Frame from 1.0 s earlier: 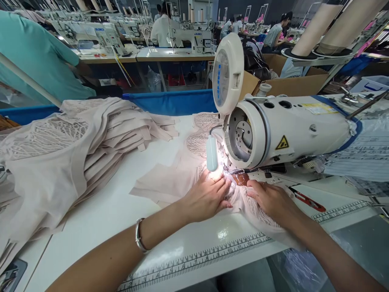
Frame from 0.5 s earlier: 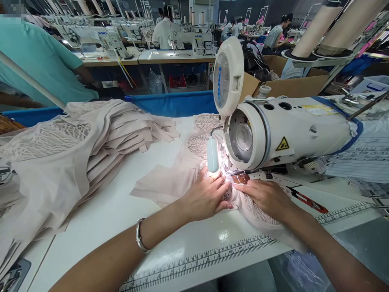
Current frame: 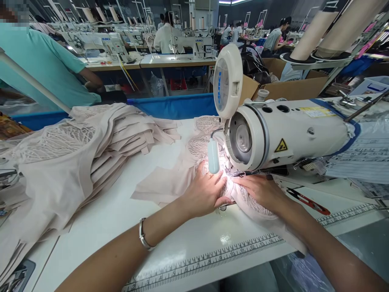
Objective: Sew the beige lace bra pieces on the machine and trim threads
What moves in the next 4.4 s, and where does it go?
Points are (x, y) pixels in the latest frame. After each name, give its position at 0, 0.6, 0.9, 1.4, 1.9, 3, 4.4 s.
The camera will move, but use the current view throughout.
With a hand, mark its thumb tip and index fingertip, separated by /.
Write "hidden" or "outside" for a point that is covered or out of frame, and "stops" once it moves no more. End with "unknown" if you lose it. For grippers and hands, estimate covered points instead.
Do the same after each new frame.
beige lace bra piece: (201, 141) (201, 142) (195, 143) (164, 136) (148, 139) outside outside
red thread snips with black blades: (309, 202) (312, 205) (329, 213) (205, 237) (174, 167) outside outside
left hand: (234, 201)/(225, 183) (196, 137)/(190, 135) (178, 130)/(178, 135) (142, 111)/(161, 113) (101, 111)/(128, 103) outside outside
right hand: (247, 183)/(232, 181) (311, 206)/(303, 199) (330, 209)/(320, 211) (192, 223)/(197, 238) (183, 147)/(183, 158) outside outside

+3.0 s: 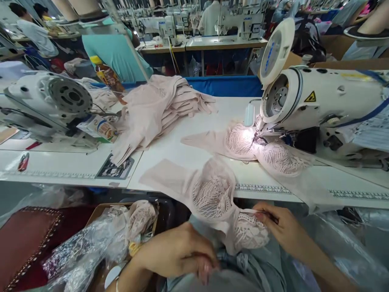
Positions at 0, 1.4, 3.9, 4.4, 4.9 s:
beige lace bra piece: (224, 207) (243, 264) hidden (217, 218) (269, 200)
red thread snips with black blades: (267, 216) (277, 227) hidden hidden hidden
left hand: (217, 258)/(223, 271) (221, 212)/(211, 218) unknown
right hand: (251, 209)/(255, 223) (268, 227)/(278, 240) (310, 146)/(302, 135) unknown

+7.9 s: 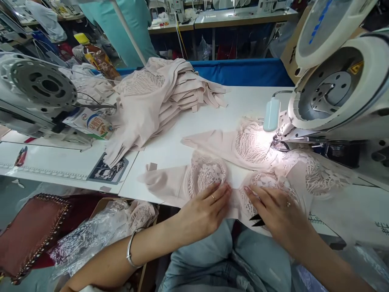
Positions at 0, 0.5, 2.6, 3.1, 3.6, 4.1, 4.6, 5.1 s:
beige lace bra piece: (237, 193) (234, 193) hidden (278, 283) (264, 266) (263, 268) (260, 266) outside
red thread snips with black blades: (260, 220) (268, 219) hidden outside (294, 285) outside outside outside
left hand: (223, 207)/(229, 199) (210, 205)/(225, 195) unknown

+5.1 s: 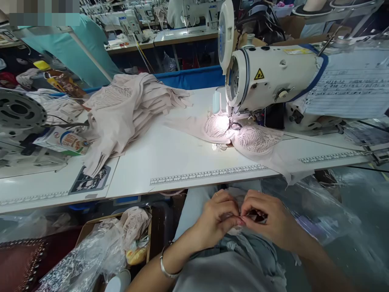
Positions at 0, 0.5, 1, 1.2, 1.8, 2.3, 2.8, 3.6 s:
beige lace bra piece: (237, 219) (233, 210) (234, 210) (233, 210) (238, 211) stops
red thread snips with black blades: (259, 216) (266, 208) (265, 207) (269, 203) (266, 203) (272, 207) (266, 205) hidden
left hand: (247, 222)/(241, 222) (242, 211)/(235, 218) (241, 210)/(234, 218) (241, 210)/(232, 219) (246, 212)/(242, 206) (249, 201)/(246, 205) (249, 203)/(247, 210) (249, 201)/(247, 206)
right hand: (241, 213)/(246, 219) (247, 211)/(250, 208) (247, 208)/(251, 210) (252, 202)/(253, 209) (247, 202)/(252, 204) (262, 199)/(262, 211) (247, 199)/(251, 207) (261, 194)/(254, 198)

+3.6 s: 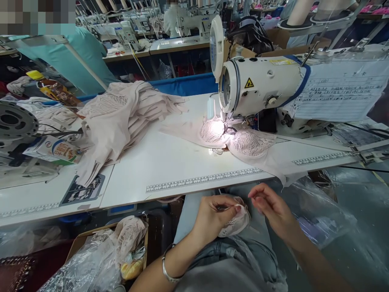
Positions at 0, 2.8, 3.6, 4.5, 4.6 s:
beige lace bra piece: (236, 219) (199, 204) hidden hidden hidden
red thread snips with black blades: hidden (271, 132) (259, 133) (244, 143) (243, 143)
left hand: (246, 206)/(244, 211) (215, 216)/(218, 215) (218, 150)/(220, 150) (217, 144)/(222, 143) (216, 143)/(222, 142)
right hand: (256, 199)/(251, 203) (270, 131)/(260, 129) (246, 136)/(242, 134) (246, 141)/(230, 137) (247, 141)/(229, 137)

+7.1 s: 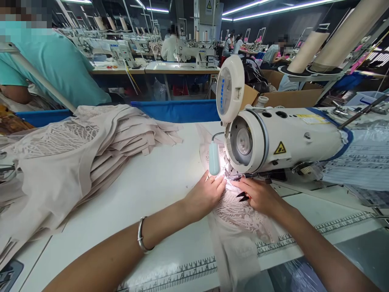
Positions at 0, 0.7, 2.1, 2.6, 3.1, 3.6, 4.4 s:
beige lace bra piece: (225, 191) (219, 198) (215, 195) (215, 195) (213, 195) (210, 195) (204, 192)
red thread snips with black blades: (244, 196) (247, 195) (252, 200) (253, 203) (250, 199) stops
left hand: (217, 190)/(226, 182) (227, 199)/(226, 199) (227, 200)/(230, 197) (226, 196)/(228, 196) (224, 192)/(223, 191) (219, 191)/(218, 199) (225, 197)/(222, 187)
right hand: (249, 190)/(231, 183) (249, 190)/(231, 184) (254, 191)/(233, 190) (246, 192)/(232, 195) (251, 191)/(229, 187) (245, 192)/(232, 193) (247, 190)/(232, 191)

